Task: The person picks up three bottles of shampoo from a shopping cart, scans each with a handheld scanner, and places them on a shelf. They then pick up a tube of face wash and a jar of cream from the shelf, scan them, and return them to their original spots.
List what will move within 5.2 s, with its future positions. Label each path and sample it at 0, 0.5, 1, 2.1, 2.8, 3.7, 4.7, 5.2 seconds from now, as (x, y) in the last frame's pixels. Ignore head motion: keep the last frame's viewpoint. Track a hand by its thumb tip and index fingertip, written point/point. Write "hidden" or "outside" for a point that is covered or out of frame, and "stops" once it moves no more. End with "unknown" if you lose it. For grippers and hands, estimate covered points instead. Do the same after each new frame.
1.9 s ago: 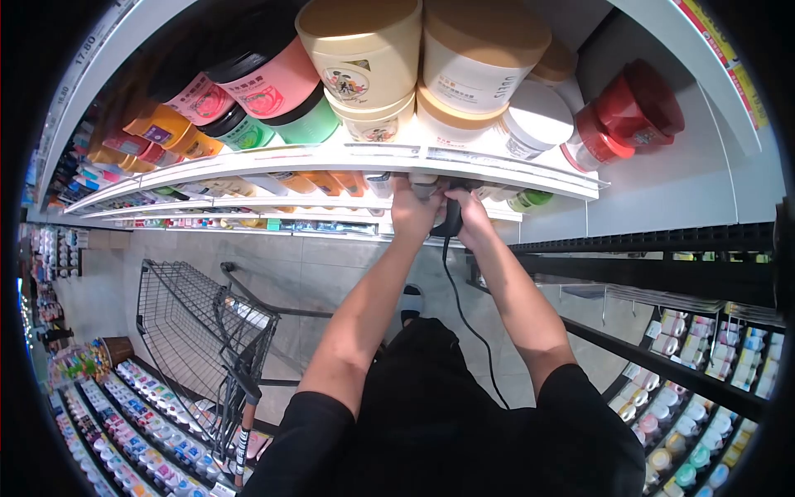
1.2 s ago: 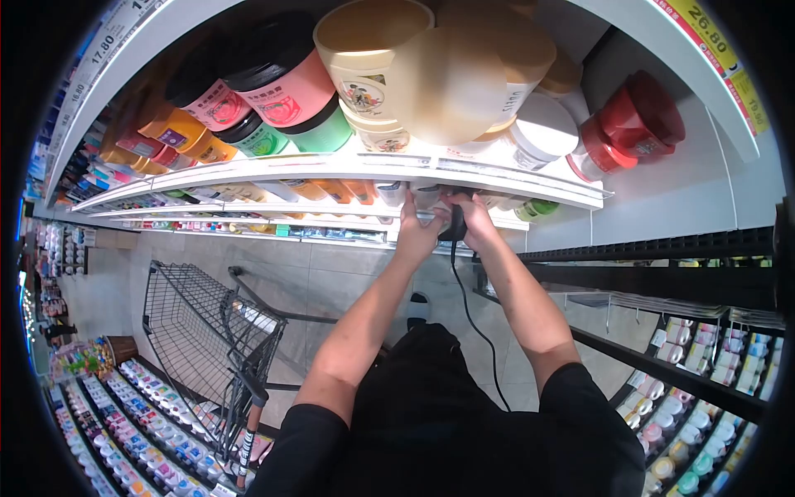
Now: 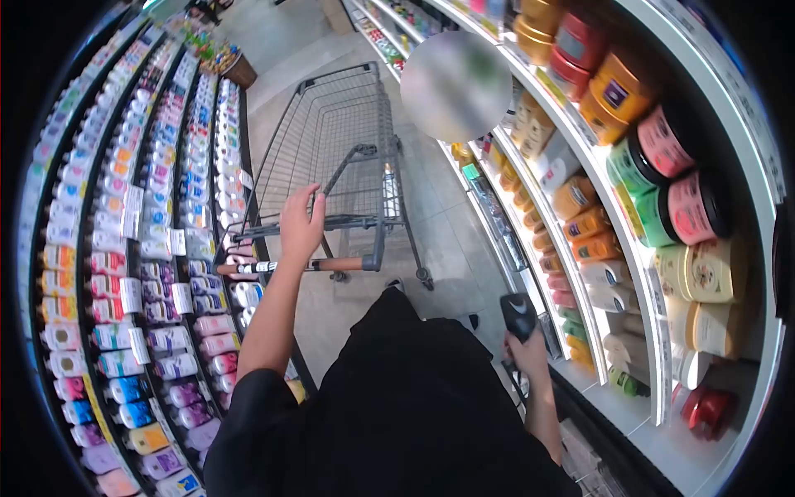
white shampoo bottle with gold cap: (390, 194) (390, 194) (392, 194) (332, 167) (388, 250) (387, 248) (382, 181) (372, 162)
black handheld barcode scanner: (518, 317) (368, 233) (375, 268) (346, 265) (372, 344) (403, 365) (388, 320) (374, 288)
left hand: (322, 198)/(319, 188) (328, 202)/(331, 211) (399, 203)/(387, 202) (314, 159)/(352, 173) (364, 235)/(410, 254) (359, 262)/(420, 247) (348, 197)/(419, 188) (343, 170)/(405, 172)
right hand: (508, 334)/(513, 329) (359, 259)/(364, 254) (352, 278)/(371, 269) (337, 296)/(344, 269) (360, 380)/(375, 353) (376, 390)/(387, 383) (360, 349)/(369, 342) (342, 317)/(351, 313)

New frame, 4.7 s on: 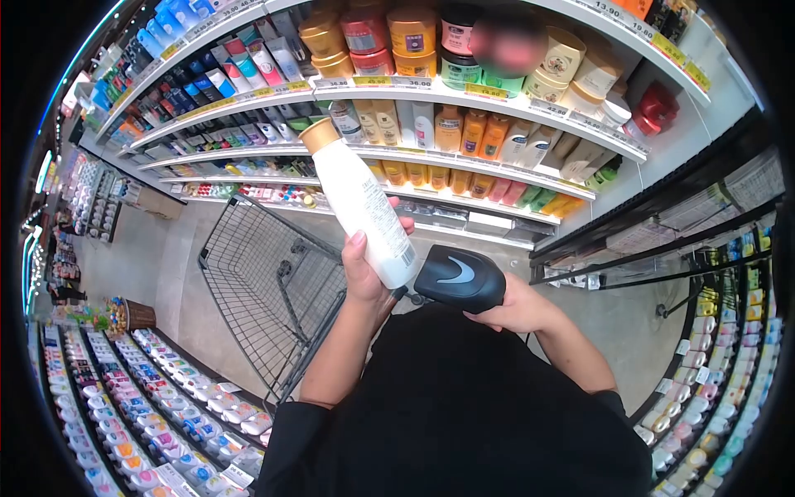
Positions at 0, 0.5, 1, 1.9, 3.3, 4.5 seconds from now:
white shampoo bottle with gold cap: (361, 206) (330, 209) (321, 210) (506, 144) (588, 186) (573, 158)
black handheld barcode scanner: (460, 278) (428, 275) (404, 270) (548, 210) (603, 205) (584, 171)
left hand: (356, 230)/(382, 194) (327, 230)/(360, 201) (315, 232)/(348, 204) (486, 157)/(493, 154) (576, 214)/(567, 193) (560, 175)/(554, 149)
right hand: (469, 315)/(467, 307) (434, 315)/(435, 309) (413, 306)/(411, 294) (559, 239)/(546, 223) (600, 205)/(588, 204) (581, 174)/(577, 167)

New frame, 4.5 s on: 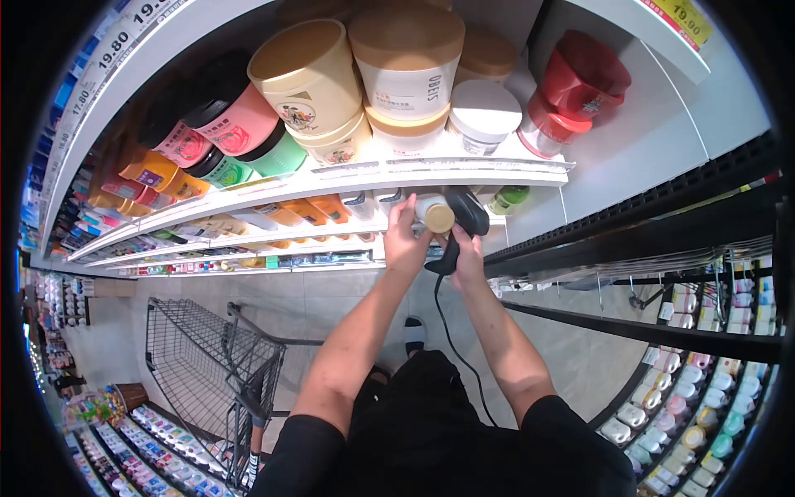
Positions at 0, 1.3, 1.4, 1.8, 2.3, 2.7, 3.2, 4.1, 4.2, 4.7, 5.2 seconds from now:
black handheld barcode scanner: (465, 216) (455, 211) (456, 210) (463, 221) (405, 299) (268, 376) (218, 429) (213, 410) stops
gray wire shopping cart: (217, 373) (217, 373) (217, 373) (217, 373) (217, 373) (215, 378) (208, 379) (217, 351) (216, 358) (205, 354) (208, 361)
left hand: (431, 228)/(413, 193) (435, 204)/(409, 200) (436, 204)/(406, 197) (422, 232)/(402, 217) (268, 403)/(255, 392) (228, 465)/(219, 465) (224, 453)/(231, 450) (353, 480)/(357, 475) (298, 495)/(299, 489) (220, 459)/(215, 457) (225, 460)/(218, 458)
right hand: (456, 225)/(455, 210) (447, 216)/(443, 202) (447, 215)/(443, 201) (454, 234)/(452, 216) (411, 324)/(411, 313) (291, 375)/(271, 367) (233, 423)/(209, 419) (223, 406)/(204, 401) stops

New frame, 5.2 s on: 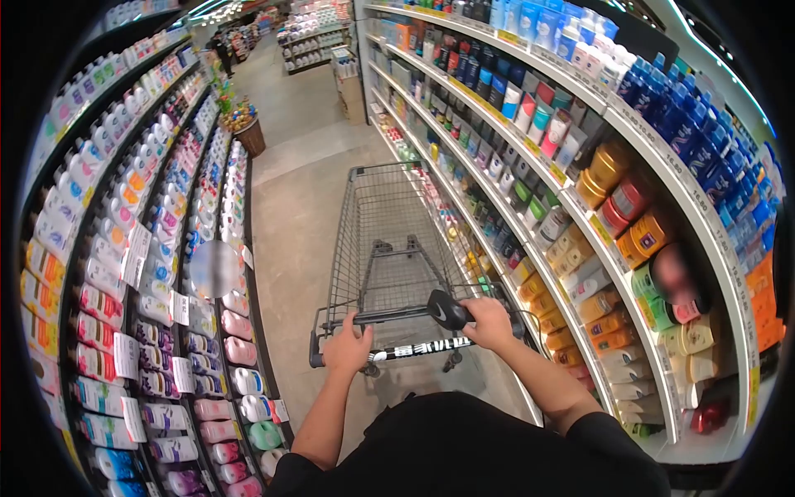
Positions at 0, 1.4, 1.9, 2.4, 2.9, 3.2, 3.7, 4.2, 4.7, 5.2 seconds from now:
black handheld barcode scanner: (447, 311) (443, 279) (501, 383) (524, 470) (515, 472) (500, 479) (479, 471) (487, 483) (504, 456) (424, 437)
gray wire shopping cart: (397, 255) (366, 254) (344, 240) (339, 221) (344, 226) stops
left hand: (370, 330)/(353, 314) (378, 339)/(364, 327) (350, 305)/(343, 305) (332, 270)/(321, 274) (353, 327)/(337, 305) (402, 447)/(405, 433) (397, 455)/(393, 443) (388, 468)/(386, 457) (448, 462)/(445, 452) (446, 449)/(446, 449)
right hand: (466, 325)/(464, 304) (460, 296)/(460, 278) (498, 398)/(506, 391) (512, 477)/(519, 478) (501, 477)/(511, 477) (483, 493)/(496, 486) (477, 483)/(483, 477) (477, 494)/(482, 490) (493, 477)/(508, 457) (493, 454)/(494, 449)

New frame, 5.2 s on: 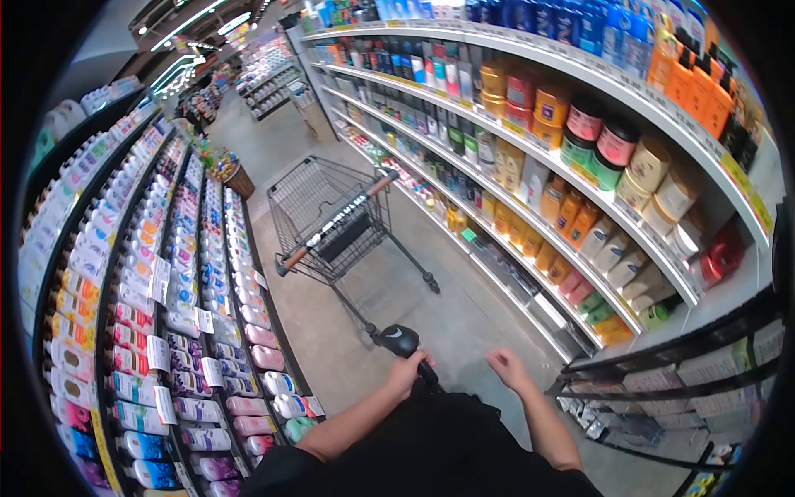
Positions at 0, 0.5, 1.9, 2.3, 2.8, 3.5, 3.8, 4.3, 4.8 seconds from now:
black handheld barcode scanner: (400, 342) (364, 309) (288, 418) (303, 436) (356, 465) (405, 490) (379, 477) (305, 417) (257, 278)
left hand: (424, 351)/(427, 354) (387, 321)/(388, 322) (292, 395)/(295, 398) (301, 409)/(306, 411) (347, 441)/(352, 440) (388, 470)/(394, 466) (367, 453)/(372, 450) (307, 394)/(308, 401) (279, 272)/(272, 261)
right hand: (486, 361)/(489, 359) (471, 384)/(476, 387) (393, 336)/(393, 332) (381, 337)/(378, 336) (394, 345)/(392, 341) (377, 368)/(374, 371) (380, 354)/(376, 359) (313, 312)/(301, 313) (328, 245)/(328, 232)

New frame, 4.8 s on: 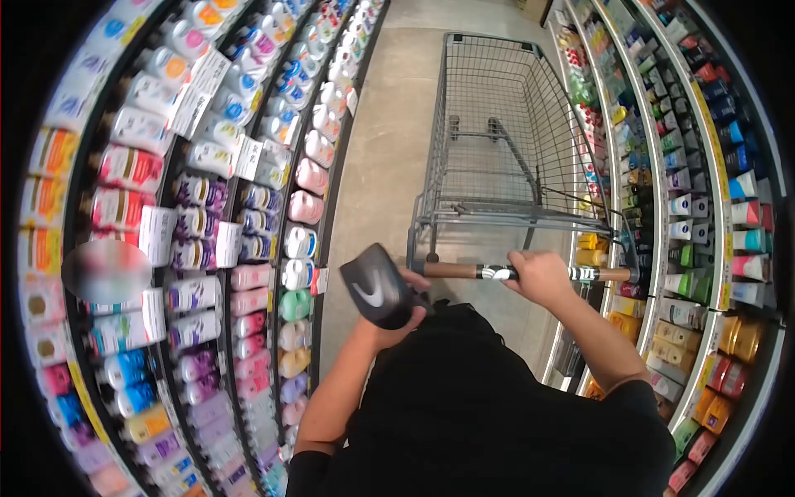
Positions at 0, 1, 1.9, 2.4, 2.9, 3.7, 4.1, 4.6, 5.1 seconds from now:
black handheld barcode scanner: (376, 287) (384, 75) (506, 44) (566, 137) (499, 187) (524, 180) (526, 193) (516, 183) (512, 181)
gray wire shopping cart: (512, 155) (487, 53) (537, 4) outside outside outside outside stops
left hand: (422, 309)/(422, 285) (397, 92)/(397, 100) (518, 63)/(514, 56) (517, 9)/(515, 5) (506, 22)/(508, 23) (525, 10)/(527, 8) (651, 12)/(658, 12) (722, 85)/(728, 87) (724, 89)/(729, 91)
right hand: (507, 281)/(522, 267) (445, 135)/(462, 125) (512, 80)/(510, 69) (555, 142)/(559, 153) (485, 184)/(488, 200) (510, 173)/(515, 190) (520, 183)/(515, 200) (510, 170)/(502, 185) (505, 169)/(498, 183)

